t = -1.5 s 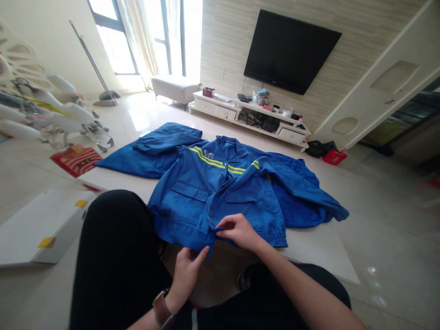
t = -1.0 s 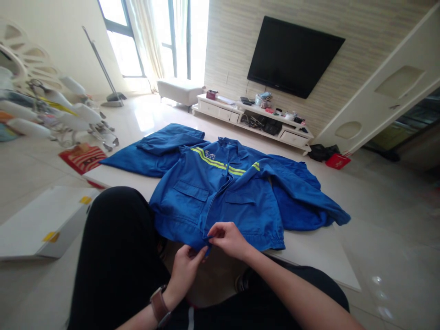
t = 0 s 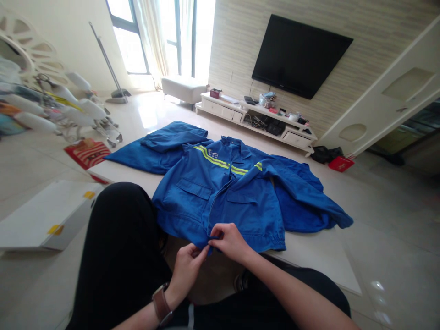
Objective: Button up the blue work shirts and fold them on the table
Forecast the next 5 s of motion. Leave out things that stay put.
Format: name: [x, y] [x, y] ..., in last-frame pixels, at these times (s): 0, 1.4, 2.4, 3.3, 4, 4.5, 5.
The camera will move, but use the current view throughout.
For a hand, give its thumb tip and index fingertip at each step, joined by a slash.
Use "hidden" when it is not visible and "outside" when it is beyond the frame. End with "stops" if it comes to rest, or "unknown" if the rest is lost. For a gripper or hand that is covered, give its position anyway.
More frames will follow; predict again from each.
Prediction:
left hand: [212, 247]/[211, 251] [213, 246]/[212, 248] [218, 244]/[213, 243] [213, 243]/[209, 242] [212, 244]/[209, 241] [214, 243]/[211, 237] [210, 249]/[208, 240]

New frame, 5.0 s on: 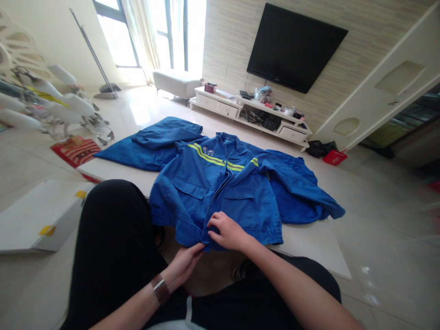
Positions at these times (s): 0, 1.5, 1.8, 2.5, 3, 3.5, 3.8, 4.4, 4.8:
right hand: [210, 233]/[208, 230] [211, 232]/[210, 231] [209, 234]/[209, 232] [211, 242]/[209, 240] [210, 242]/[209, 240] [212, 238]/[209, 238] [213, 234]/[212, 233] [215, 238]/[215, 238] [211, 242]/[212, 242]

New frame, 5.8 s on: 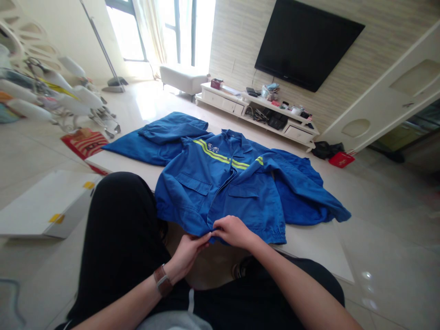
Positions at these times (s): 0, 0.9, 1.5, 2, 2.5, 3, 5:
right hand: [212, 235]/[215, 236] [214, 236]/[216, 238] [213, 239]/[214, 237] [212, 242]/[214, 238] [213, 241]/[215, 238] [218, 241]/[215, 239] [187, 268]/[187, 250]

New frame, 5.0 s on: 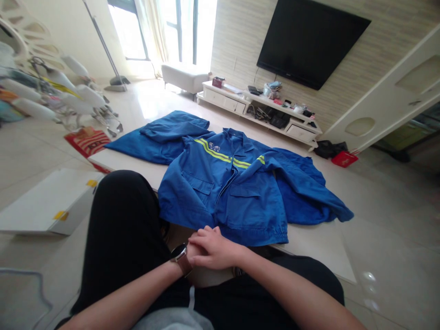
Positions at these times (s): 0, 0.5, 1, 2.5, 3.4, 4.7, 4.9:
blue work shirt with yellow reflective stripes: hidden [225, 182] [225, 182] [222, 179] [231, 170] [230, 173] [230, 174]
right hand: [188, 266]/[188, 248] [178, 265]/[182, 248] [204, 223]/[201, 221] [278, 143]/[279, 143] [229, 197]/[227, 192] [237, 188]/[236, 179] [237, 189]/[237, 177]

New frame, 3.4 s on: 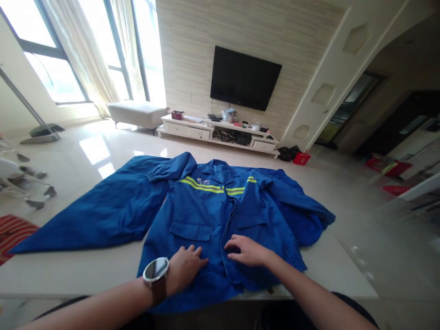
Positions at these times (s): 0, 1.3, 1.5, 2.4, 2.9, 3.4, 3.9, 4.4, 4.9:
blue work shirt with yellow reflective stripes: [221, 215] [221, 219] [222, 219] [219, 236] [219, 236] [220, 236] [220, 236] stops
left hand: [194, 269]/[209, 266] [228, 285]/[228, 288] [224, 297]/[228, 298] outside [227, 270]/[225, 261] [227, 263]/[224, 265] [224, 258]/[223, 260] [228, 252]/[229, 246] [227, 266]/[231, 258]
right hand: [230, 255]/[226, 247] [235, 236]/[230, 224] [235, 237]/[231, 221] [235, 241]/[229, 236] [234, 244]/[230, 242] [235, 240]/[232, 240] [233, 242]/[229, 238] [246, 240]/[241, 246] [252, 235]/[249, 235]

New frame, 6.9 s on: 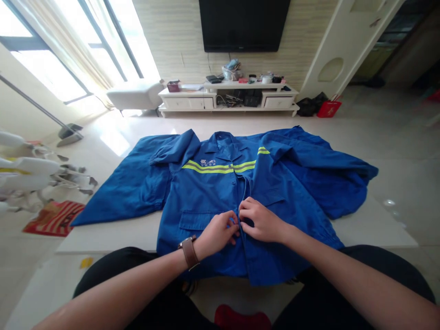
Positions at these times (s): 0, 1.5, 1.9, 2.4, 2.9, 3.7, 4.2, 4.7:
left hand: [239, 226]/[239, 227] [243, 220]/[238, 222] [242, 222]/[240, 222] [243, 218]/[238, 221] [240, 215]/[237, 218] [240, 211]/[236, 219] [238, 210]/[234, 219] [239, 210]/[230, 212]

